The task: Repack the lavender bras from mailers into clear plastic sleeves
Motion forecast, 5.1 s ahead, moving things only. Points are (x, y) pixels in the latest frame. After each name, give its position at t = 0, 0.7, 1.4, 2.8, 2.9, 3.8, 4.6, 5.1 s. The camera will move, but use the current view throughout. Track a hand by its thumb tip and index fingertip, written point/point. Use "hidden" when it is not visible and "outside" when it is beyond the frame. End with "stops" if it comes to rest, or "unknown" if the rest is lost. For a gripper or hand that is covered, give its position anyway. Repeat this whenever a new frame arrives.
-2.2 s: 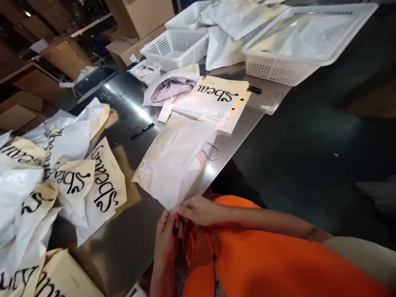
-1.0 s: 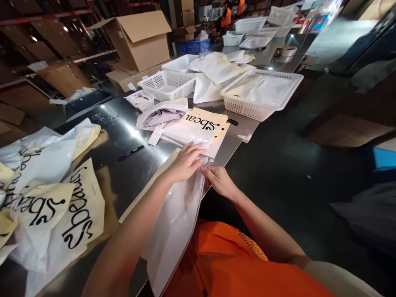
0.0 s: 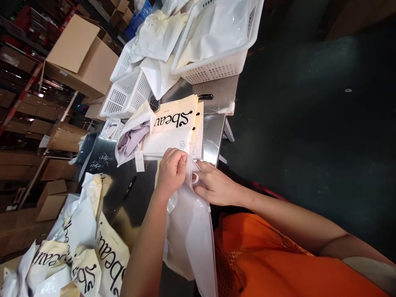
frosted white and yellow plastic bag with bra: (189, 224) (191, 228) (189, 220) (59, 283) (35, 293) (77, 280) outside (115, 264)
left hand: (184, 155)/(187, 162) (187, 158)/(189, 165) (199, 159)/(195, 154) outside outside outside outside outside
right hand: (196, 184)/(193, 185) (198, 171)/(205, 185) (204, 166)/(206, 157) outside outside (27, 256)/(52, 246) (31, 251)/(58, 238) (37, 273)/(67, 250)

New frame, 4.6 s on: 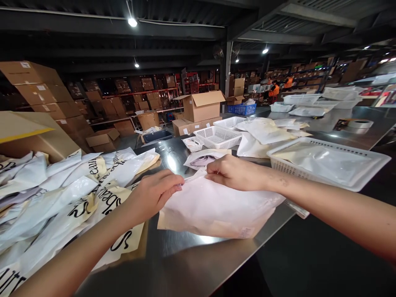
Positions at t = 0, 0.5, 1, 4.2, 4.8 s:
frosted white and yellow plastic bag with bra: (217, 206) (240, 219) (227, 240) hidden hidden
left hand: (177, 184)/(182, 183) (184, 193)/(169, 210) (173, 197)/(176, 205) unknown
right hand: (208, 176)/(217, 182) (208, 186)/(214, 189) (208, 194)/(204, 194) unknown

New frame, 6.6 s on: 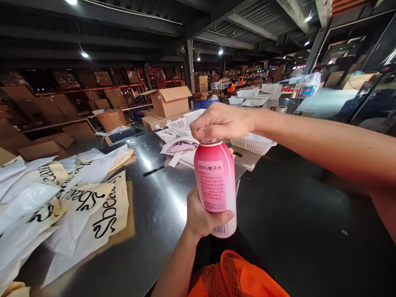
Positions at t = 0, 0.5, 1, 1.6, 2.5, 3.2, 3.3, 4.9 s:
pink coconut water bottle: (215, 186) (220, 185) (219, 183) (214, 188) (214, 193) (207, 189) (205, 189) hidden
white bottle cap: hidden (220, 142) (220, 144) (213, 150) (228, 143) (226, 159) hidden (209, 188)
left hand: (232, 212)/(217, 196) (232, 206)/(215, 195) (230, 206)/(212, 196) (227, 211)/(208, 200) (234, 217)/(213, 200) (225, 211)/(202, 196) (221, 209)/(199, 194) unknown
right hand: (193, 135)/(208, 141) (207, 132)/(219, 136) (212, 151)/(211, 142) (202, 97)/(205, 115) (225, 135)/(216, 137) (222, 162)/(227, 156) (212, 178)/(219, 175) (207, 194)/(209, 186)

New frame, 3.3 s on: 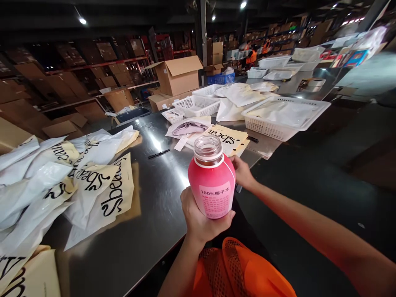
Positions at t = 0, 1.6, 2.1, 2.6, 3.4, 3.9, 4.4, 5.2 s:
pink coconut water bottle: (212, 181) hidden hidden (227, 250) hidden hidden (208, 241) (202, 241)
right hand: (220, 167)/(229, 164) (214, 182)/(216, 174) (215, 181)/(216, 175) stops

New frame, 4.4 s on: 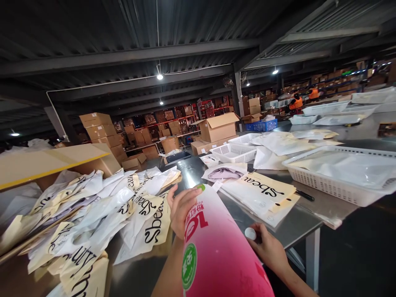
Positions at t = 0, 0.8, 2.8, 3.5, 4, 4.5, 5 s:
pink coconut water bottle: (219, 247) (217, 253) (230, 243) (223, 234) (228, 240) (268, 282) (275, 293)
white bottle cap: (251, 233) (250, 234) hidden hidden (267, 204) (282, 227) (272, 231)
left hand: (194, 209)/(198, 196) (193, 207)/(196, 199) (205, 200)/(208, 192) (198, 195)/(203, 186) (206, 211)/(210, 204) outside/(245, 260) outside

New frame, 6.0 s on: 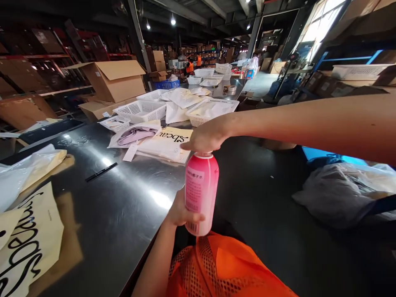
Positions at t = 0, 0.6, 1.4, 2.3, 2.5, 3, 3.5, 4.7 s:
pink coconut water bottle: (201, 194) (195, 200) (200, 207) (206, 211) (207, 212) (206, 213) (210, 215) outside
left hand: (204, 219)/(202, 194) (180, 226)/(209, 192) (186, 227)/(216, 201) (193, 232)/(221, 207) (195, 233)/(222, 208) (194, 234)/(221, 206) (198, 234)/(224, 208) unknown
right hand: (170, 142)/(192, 147) (172, 139)/(179, 145) (181, 146)/(188, 150) (183, 153)/(193, 157) (182, 153)/(192, 157) (178, 160)/(191, 159) (186, 163)/(193, 161) unknown

